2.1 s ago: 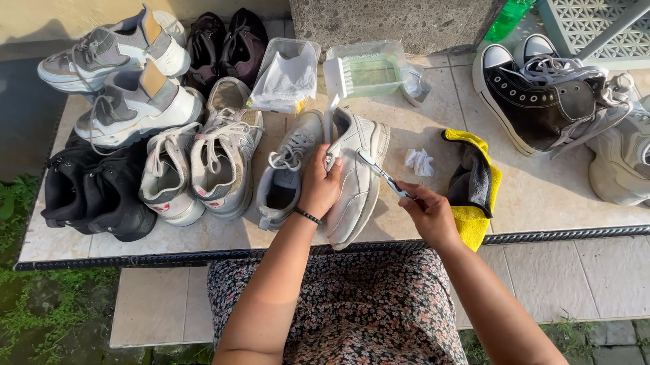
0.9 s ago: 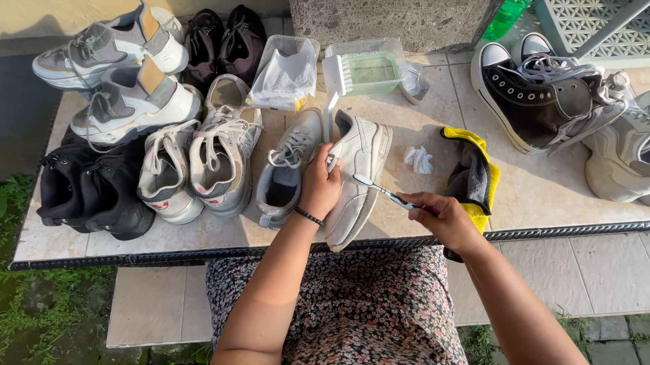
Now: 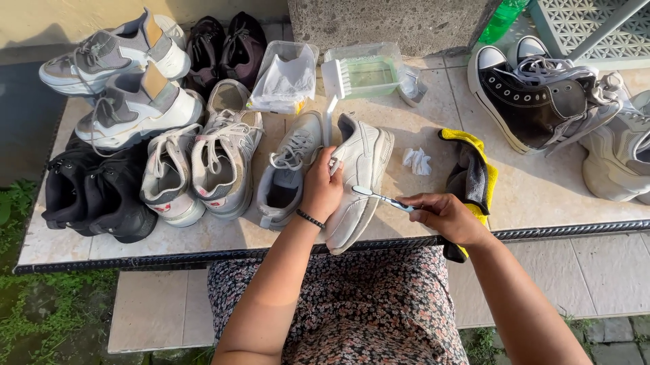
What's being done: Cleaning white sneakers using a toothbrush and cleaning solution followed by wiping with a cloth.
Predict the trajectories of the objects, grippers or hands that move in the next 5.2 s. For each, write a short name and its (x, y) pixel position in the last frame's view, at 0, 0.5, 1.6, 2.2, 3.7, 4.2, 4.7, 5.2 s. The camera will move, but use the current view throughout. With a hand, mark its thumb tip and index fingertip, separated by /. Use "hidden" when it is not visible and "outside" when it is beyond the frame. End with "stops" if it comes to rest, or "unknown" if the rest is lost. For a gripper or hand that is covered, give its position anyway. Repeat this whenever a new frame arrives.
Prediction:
white leather sneaker: (357, 181) (357, 183) (357, 184) (359, 185) (368, 192) (373, 192) (380, 182) (355, 162)
blue and white toothbrush: (384, 199) (387, 194) (390, 186) (392, 177) (389, 182) (384, 164) (393, 190) (380, 208)
left hand: (340, 161)/(337, 147) (338, 161)/(336, 150) (340, 160)/(336, 149) (341, 162)/(337, 150) (347, 178)/(344, 160) (348, 187)/(349, 159) (358, 185)/(355, 174) (342, 171)/(347, 174)
right hand: (405, 211)/(397, 196) (412, 214)/(405, 198) (414, 199)/(404, 185) (417, 194)/(408, 180) (414, 199)/(411, 185) (406, 182)/(401, 167) (411, 230)/(407, 204) (392, 247)/(393, 221)

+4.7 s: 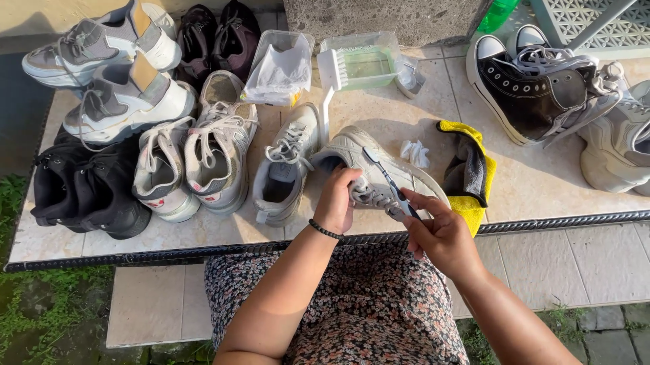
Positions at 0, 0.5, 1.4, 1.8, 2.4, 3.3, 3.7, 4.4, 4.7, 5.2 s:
white leather sneaker: (378, 174) (352, 154) (349, 172) (339, 172) (330, 170) (323, 167) (326, 169) (329, 170) stops
blue and white toothbrush: (391, 182) (378, 201) (370, 204) (367, 212) (344, 197) (347, 206) (353, 192) (375, 208) (366, 206) (370, 204)
left hand: (356, 177)/(352, 167) (340, 163)/(344, 167) (331, 170)/(345, 189) (318, 167)/(332, 192) (311, 177)/(329, 177) (305, 159)/(307, 193) (306, 162)/(317, 190) (306, 171)/(325, 181) (304, 173)/(325, 179) (304, 169)/(322, 175)
right hand: (409, 223)/(405, 197) (390, 240)/(390, 213) (382, 234)/(382, 213) (384, 233)/(380, 219) (361, 224)/(357, 209) (362, 229)/(360, 214) (369, 217)/(366, 202) (390, 230)/(387, 216) (381, 226)/(380, 212) (386, 224)/(384, 211)

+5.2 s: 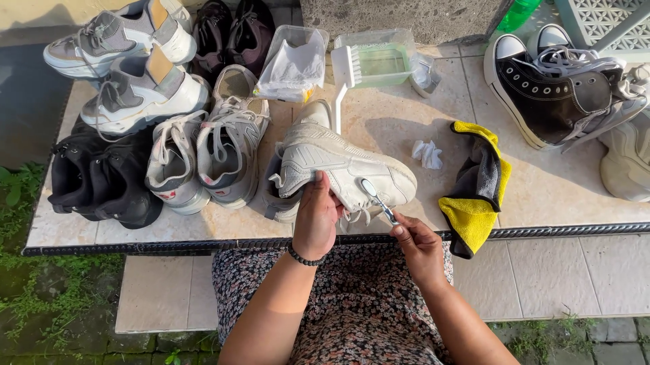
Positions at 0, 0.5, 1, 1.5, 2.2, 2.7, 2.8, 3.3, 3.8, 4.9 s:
blue and white toothbrush: (381, 204) (379, 212) (387, 213) (388, 210) (364, 209) (402, 209) (388, 200) (386, 197) (388, 192) (378, 179)
left hand: (317, 166)/(335, 173) (321, 171)/(334, 177) (318, 166)/(332, 161) (319, 167)/(329, 162) (317, 159)/(331, 157) (325, 163)/(335, 176) (325, 164)/(335, 177) (330, 168)/(347, 181) (333, 169)/(353, 196) (337, 177)/(354, 191)
right hand: (397, 226)/(395, 212) (395, 232)/(392, 218) (402, 230)/(399, 217) (405, 227)/(402, 215) (380, 229)/(377, 216) (416, 232)/(413, 220) (401, 223)/(397, 211) (397, 222)/(392, 210) (407, 214)/(402, 203) (404, 198)/(401, 183)

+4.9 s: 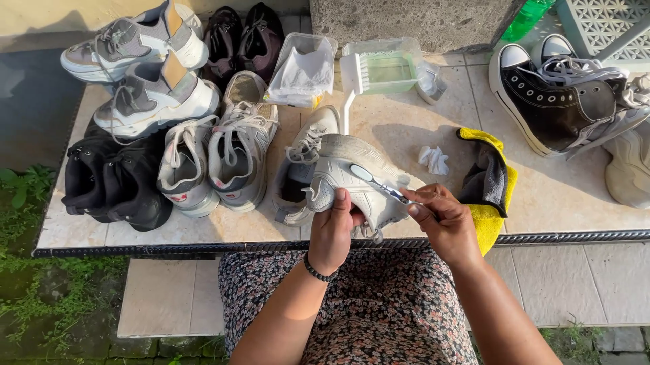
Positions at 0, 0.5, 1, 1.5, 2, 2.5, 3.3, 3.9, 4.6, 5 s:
blue and white toothbrush: (384, 187) (374, 183) (378, 176) (375, 174) (374, 175) (373, 175) (402, 208) (396, 210) (367, 202) (375, 207)
left hand: (344, 184)/(361, 198) (343, 182)/(330, 161) (351, 192)/(333, 169) (358, 192)/(341, 161) (336, 202)/(350, 195) (333, 184)/(378, 204) (326, 190)/(366, 197) (321, 200)/(356, 206) (314, 186)/(354, 209) (311, 185)/(350, 213)
right hand: (410, 205)/(406, 190) (400, 197)/(395, 182) (406, 194)/(401, 179) (405, 190)/(398, 175) (405, 190)/(398, 174) (405, 192)/(398, 175) (427, 226)/(421, 211) (417, 226)/(415, 212) (389, 216)/(385, 202) (397, 222)/(393, 209)

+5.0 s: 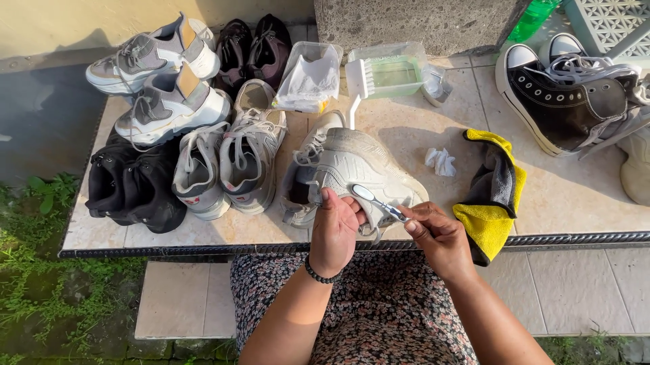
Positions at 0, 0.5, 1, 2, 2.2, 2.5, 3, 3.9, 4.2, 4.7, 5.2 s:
blue and white toothbrush: (383, 206) (390, 199) (385, 195) (377, 196) (377, 202) (416, 158) (398, 79) (409, 65) (410, 72) (417, 85) (383, 189)
left hand: (319, 183)/(357, 210) (317, 185)/(370, 201) (317, 180)/(357, 203) (317, 177)/(361, 183) (313, 180)/(357, 179) (310, 176)/(357, 164) (313, 175)/(352, 157) (306, 175)/(336, 153) (308, 175)/(335, 153) (307, 168)/(348, 155) (304, 172)/(351, 163)
right hand: (406, 220)/(402, 207) (414, 218)/(408, 205) (407, 215)/(403, 201) (400, 211)/(396, 197) (402, 219)/(396, 207) (438, 186)/(431, 173) (411, 96)/(406, 86) (425, 97)/(417, 80) (424, 100)/(419, 87) (428, 114)/(426, 99) (413, 207)/(409, 200)

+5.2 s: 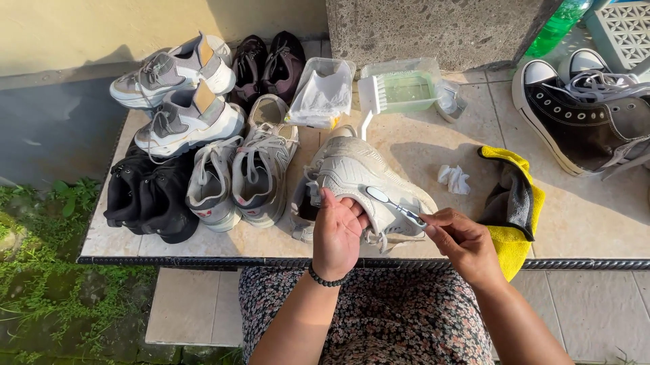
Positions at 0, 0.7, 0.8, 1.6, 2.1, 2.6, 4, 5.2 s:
white leather sneaker: (371, 189) (375, 191) (377, 192) (374, 193) (374, 194) (375, 196) (375, 196) (388, 192)
blue and white toothbrush: (398, 208) (414, 217) (390, 211) (403, 236) (405, 237) (409, 216) (398, 210) (391, 217)
left hand: (318, 189)/(366, 181) (320, 192)/(371, 189) (325, 194)/(376, 191) (316, 194)/(367, 187) (315, 194)/(367, 188) (319, 198)/(368, 188) (319, 199)/(368, 192) (327, 208)/(394, 217)
right hand: (429, 228)/(425, 220) (438, 241)/(434, 232) (419, 231)/(415, 223) (426, 255)/(421, 247) (424, 258)/(420, 249) (429, 239)/(426, 231) (420, 233)/(417, 225) (424, 235)/(423, 226)

